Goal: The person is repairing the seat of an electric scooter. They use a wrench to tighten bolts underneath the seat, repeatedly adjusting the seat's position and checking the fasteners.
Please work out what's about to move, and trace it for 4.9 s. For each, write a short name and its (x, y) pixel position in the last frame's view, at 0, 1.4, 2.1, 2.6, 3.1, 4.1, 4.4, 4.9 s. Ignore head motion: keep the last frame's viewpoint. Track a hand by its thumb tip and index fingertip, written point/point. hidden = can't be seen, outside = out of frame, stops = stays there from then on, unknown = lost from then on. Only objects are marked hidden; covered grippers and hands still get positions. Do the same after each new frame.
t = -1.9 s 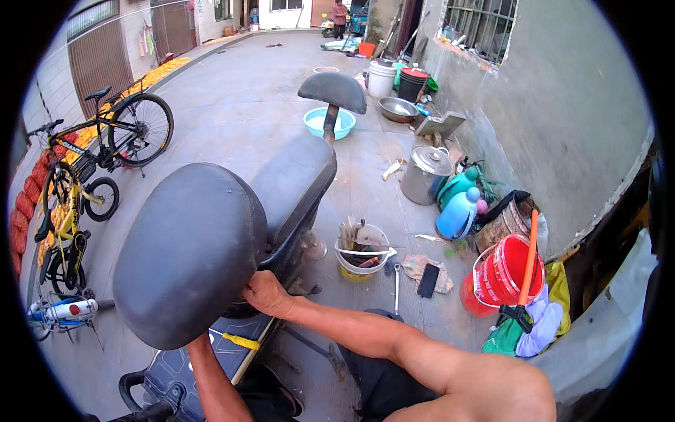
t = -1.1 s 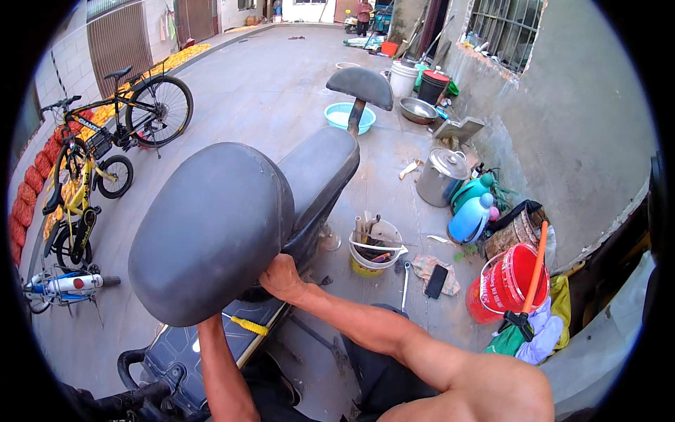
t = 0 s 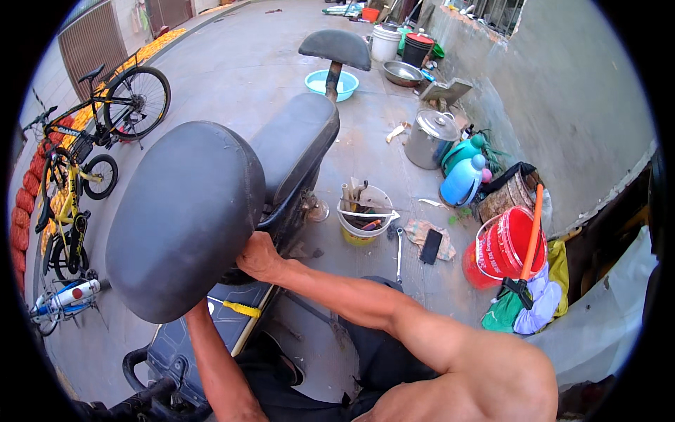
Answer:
small dark metal wrench: hidden hidden hidden hidden (299, 186) (265, 156) (250, 210) (236, 279)
left hand: (195, 264)/(173, 250) (184, 264)/(166, 251) (181, 263)/(164, 251) (178, 263)/(164, 250) (102, 274)/(114, 253) (111, 281)/(110, 258) (169, 265)/(158, 251) (194, 259)/(178, 246)
right hand: (232, 248)/(234, 246) (221, 250)/(223, 241) (213, 260)/(216, 259) (230, 254)/(233, 257) (288, 196)/(278, 218) (269, 169)/(250, 194) (260, 218)/(254, 236) (239, 289)/(239, 296)

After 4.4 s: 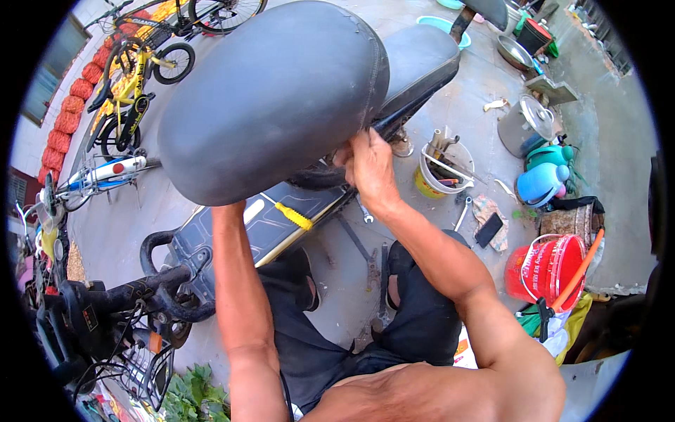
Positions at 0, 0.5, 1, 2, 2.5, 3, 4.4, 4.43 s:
small dark metal wrench: (354, 110) (306, 183) (320, 178) hidden hidden hidden hidden hidden
left hand: (233, 147)/(225, 130) (263, 150)/(249, 133) (261, 153)/(249, 137) (275, 165)/(260, 143) (273, 159)/(253, 134) (276, 153)/(263, 133) (272, 159)/(255, 138) (271, 158)/(255, 138)
right hand: (360, 125)/(343, 142) (306, 193)/(301, 202) (311, 183)/(308, 182) (296, 164)/(295, 177) (292, 163)/(295, 169) (300, 165)/(301, 168) (335, 146)/(330, 148) (335, 146)/(331, 147)

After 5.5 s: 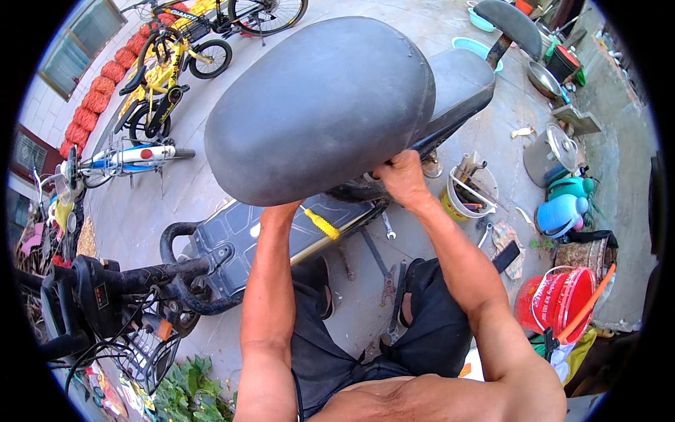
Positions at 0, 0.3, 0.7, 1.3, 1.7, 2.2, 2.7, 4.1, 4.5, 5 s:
large black padded scooter saddle: (320, 110) (321, 110) (320, 109) (321, 111) (321, 110) (309, 126) (285, 124) (307, 122) (301, 114) (296, 107)
left hand: (312, 167)/(300, 145) (309, 168)/(296, 147) (308, 168)/(294, 146) (314, 169)/(303, 146) (312, 170)/(299, 146) (298, 153)/(288, 133) (303, 148)/(303, 129) (318, 155)/(308, 135) (303, 159)/(296, 140) (289, 157)/(287, 139)
right hand: (373, 162)/(369, 156) (384, 154)/(377, 147) (382, 156)/(374, 150) (364, 170)/(359, 165) (358, 170)/(356, 163) (362, 167)/(359, 166) (368, 165)/(365, 158) (378, 157)/(371, 153) stops

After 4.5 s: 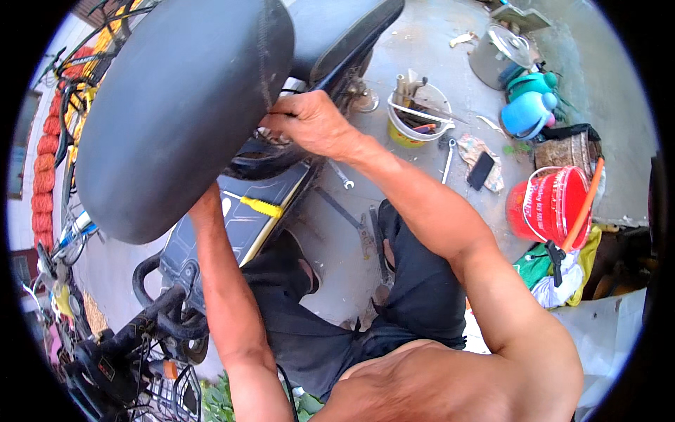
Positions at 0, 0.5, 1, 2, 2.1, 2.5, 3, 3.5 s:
right hand: (267, 125)/(261, 120) (263, 127)/(258, 123) (262, 127)/(257, 124) (263, 120)/(257, 118) (262, 121)/(257, 121) (257, 133)/(252, 132) (261, 127)/(257, 126) (262, 114)/(264, 110)

